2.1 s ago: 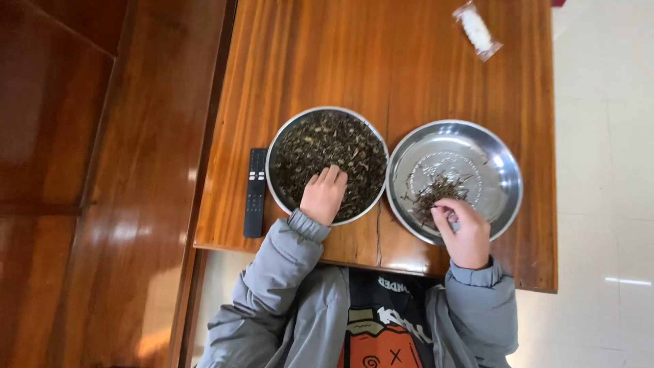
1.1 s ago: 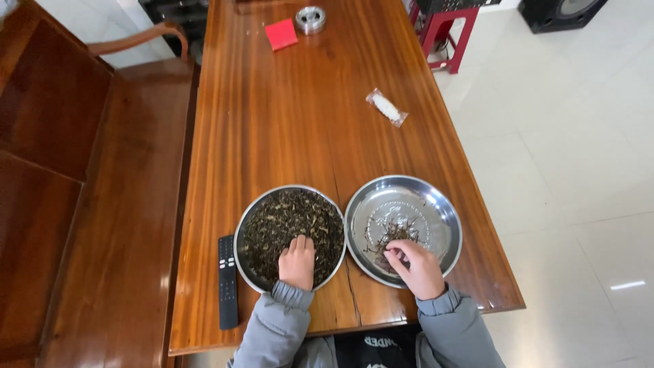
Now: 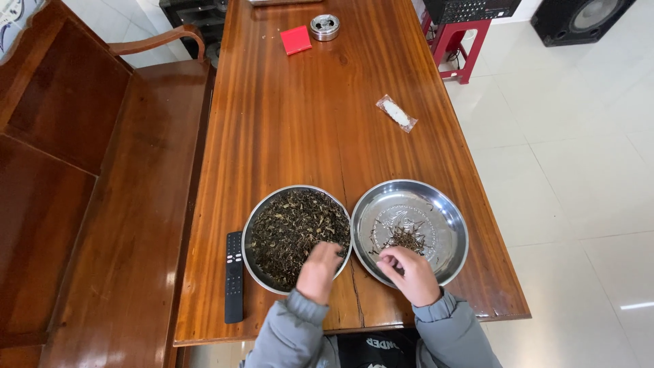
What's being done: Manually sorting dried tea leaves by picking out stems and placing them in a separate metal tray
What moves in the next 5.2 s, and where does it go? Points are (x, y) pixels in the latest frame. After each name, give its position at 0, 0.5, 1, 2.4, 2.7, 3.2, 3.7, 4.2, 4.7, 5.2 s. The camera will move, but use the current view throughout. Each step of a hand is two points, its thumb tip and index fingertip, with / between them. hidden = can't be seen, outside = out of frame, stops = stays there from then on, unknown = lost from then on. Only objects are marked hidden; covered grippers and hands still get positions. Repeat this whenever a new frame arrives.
dried tea stem: (340, 252) (362, 263) (406, 245) hidden hidden hidden hidden hidden hidden hidden
dried tea stem: hidden hidden hidden hidden hidden hidden hidden hidden (321, 246) (380, 258)
left hand: (339, 259)/(342, 249) (359, 267)/(358, 265) (322, 276)/(307, 253) (307, 254)/(302, 249) (305, 251)/(303, 249) (311, 244)/(310, 240) (318, 243)/(315, 239) (317, 243)/(311, 243) (321, 247)/(317, 248) (375, 257)/(375, 257)
right hand: (380, 265)/(381, 258) (363, 267)/(365, 265) (405, 250)/(404, 240) (393, 256)/(392, 251) (393, 255)/(392, 251) (393, 255)/(392, 251) (394, 256)/(393, 251) (394, 256)/(393, 252) (390, 256)/(388, 252) (381, 261)/(381, 256)

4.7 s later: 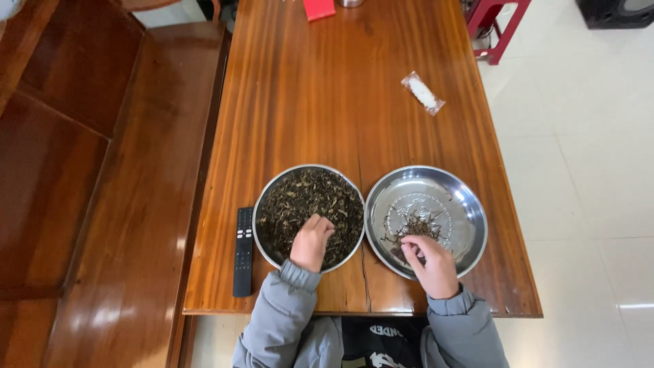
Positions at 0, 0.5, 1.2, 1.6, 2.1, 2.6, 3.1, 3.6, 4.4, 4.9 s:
dried tea stem: (333, 229) (394, 246) (423, 238) hidden hidden hidden hidden hidden hidden hidden
left hand: (334, 230)/(329, 230) (389, 245)/(389, 245) (371, 236)/(366, 236) (334, 250)/(317, 229) (321, 243)/(318, 234) (314, 227)/(309, 225) (309, 226)/(309, 223) (314, 231)/(313, 225) stops
right hand: (405, 245)/(403, 241) (396, 250)/(396, 245) (424, 239)/(423, 239) (427, 236)/(429, 229) (423, 241)/(430, 245) (423, 239)/(426, 238) (420, 239)/(424, 238) (419, 238)/(421, 237) (419, 239)/(421, 237) (413, 240)/(414, 238)

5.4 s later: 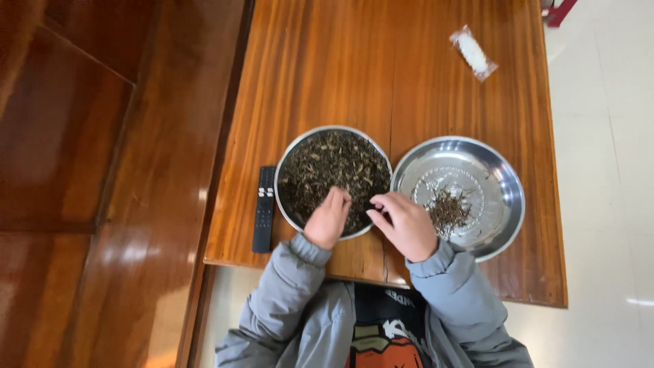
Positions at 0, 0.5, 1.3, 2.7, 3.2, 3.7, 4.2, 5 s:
dried tea stem: (346, 193) (353, 206) (351, 208) (353, 209) (354, 211) (371, 215) hidden hidden
left hand: (349, 201)/(349, 201) (349, 209)/(351, 207) (347, 211)/(349, 208) (349, 213)/(352, 209) (352, 215)/(354, 214) (347, 214)/(350, 213) (322, 182)/(321, 180) (340, 182)/(338, 175)
right hand: (372, 209)/(373, 202) (358, 209)/(361, 208) (355, 212)/(357, 209) (356, 209)/(360, 212) (356, 212)/(362, 216) (376, 213)/(377, 217) (470, 215)/(475, 221) (457, 218)/(463, 221)

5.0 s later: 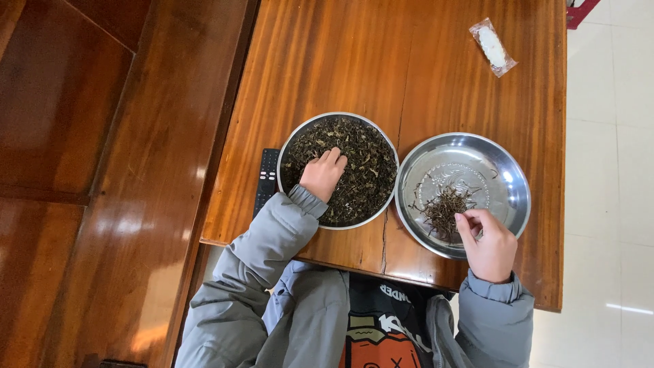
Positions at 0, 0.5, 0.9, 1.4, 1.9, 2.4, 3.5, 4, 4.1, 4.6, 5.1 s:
dried tea stem: hidden hidden hidden hidden (345, 178) (354, 195) (396, 196) hidden hidden hidden hidden
left hand: (342, 171)/(341, 163) (340, 167)/(341, 161) (341, 165)/(339, 161) (338, 170)/(336, 167) (346, 187)/(347, 186) (348, 201)/(351, 201) (337, 186)/(336, 185) (349, 199)/(342, 188) (348, 199)/(342, 189) stops
right hand: (459, 216)/(465, 220) (458, 215)/(464, 219) (457, 215)/(461, 218) (451, 215)/(455, 217) (371, 205)/(374, 196) (355, 201)/(358, 199) (401, 198)/(400, 198) (469, 210)/(471, 217) (467, 213)/(472, 220) (456, 211)/(461, 217) (453, 210)/(458, 216)

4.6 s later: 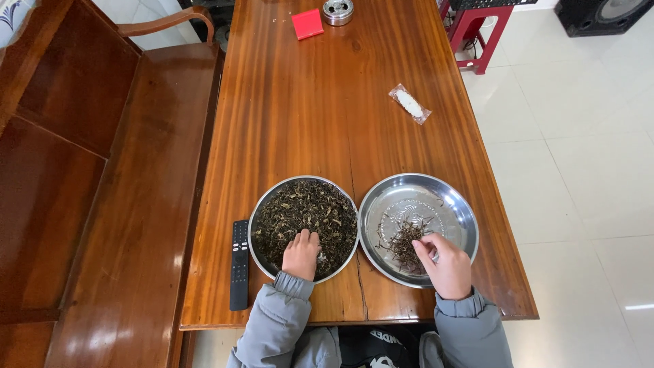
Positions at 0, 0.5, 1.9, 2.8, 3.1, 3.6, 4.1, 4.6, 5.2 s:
dried tea stem: hidden hidden (355, 257) (389, 247) hidden hidden hidden hidden hidden
left hand: (321, 249)/(314, 245) (319, 249)/(313, 242) (352, 261)/(352, 257) (336, 249)/(330, 241) (318, 249)/(309, 239) (312, 246)/(311, 241) (312, 247)/(314, 237) (320, 246)/(314, 241) (341, 252)/(342, 246)
right hand: (414, 243)/(421, 247) (411, 242)/(417, 247) (354, 261)/(361, 259) (392, 246)/(391, 250) (416, 238)/(426, 249) (406, 242)/(414, 250) (404, 242)/(411, 250) (404, 243)/(409, 250) (377, 257)/(382, 254)

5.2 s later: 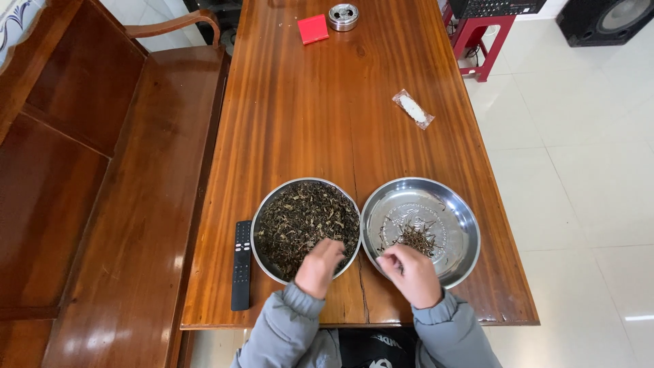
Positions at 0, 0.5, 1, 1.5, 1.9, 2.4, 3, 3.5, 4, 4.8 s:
dried tea stem: (342, 249) (366, 262) (419, 245) hidden hidden hidden hidden hidden hidden hidden
left hand: (343, 254)/(345, 249) (362, 264)/(365, 263) (324, 249)/(312, 220) (314, 250)/(315, 226) (310, 241)/(309, 233) (291, 231)/(291, 213) (292, 220)/(288, 213) (290, 216)/(286, 214) (287, 222)/(285, 224) (368, 267)/(362, 266)
right hand: (380, 260)/(385, 257) (366, 265)/(369, 264) (420, 248)/(423, 243) (424, 246)/(428, 241) (420, 247)/(423, 246) (418, 248)/(421, 246) (418, 248)/(420, 246) (416, 249)/(419, 247) (411, 248)/(414, 247) (368, 264)/(370, 262)

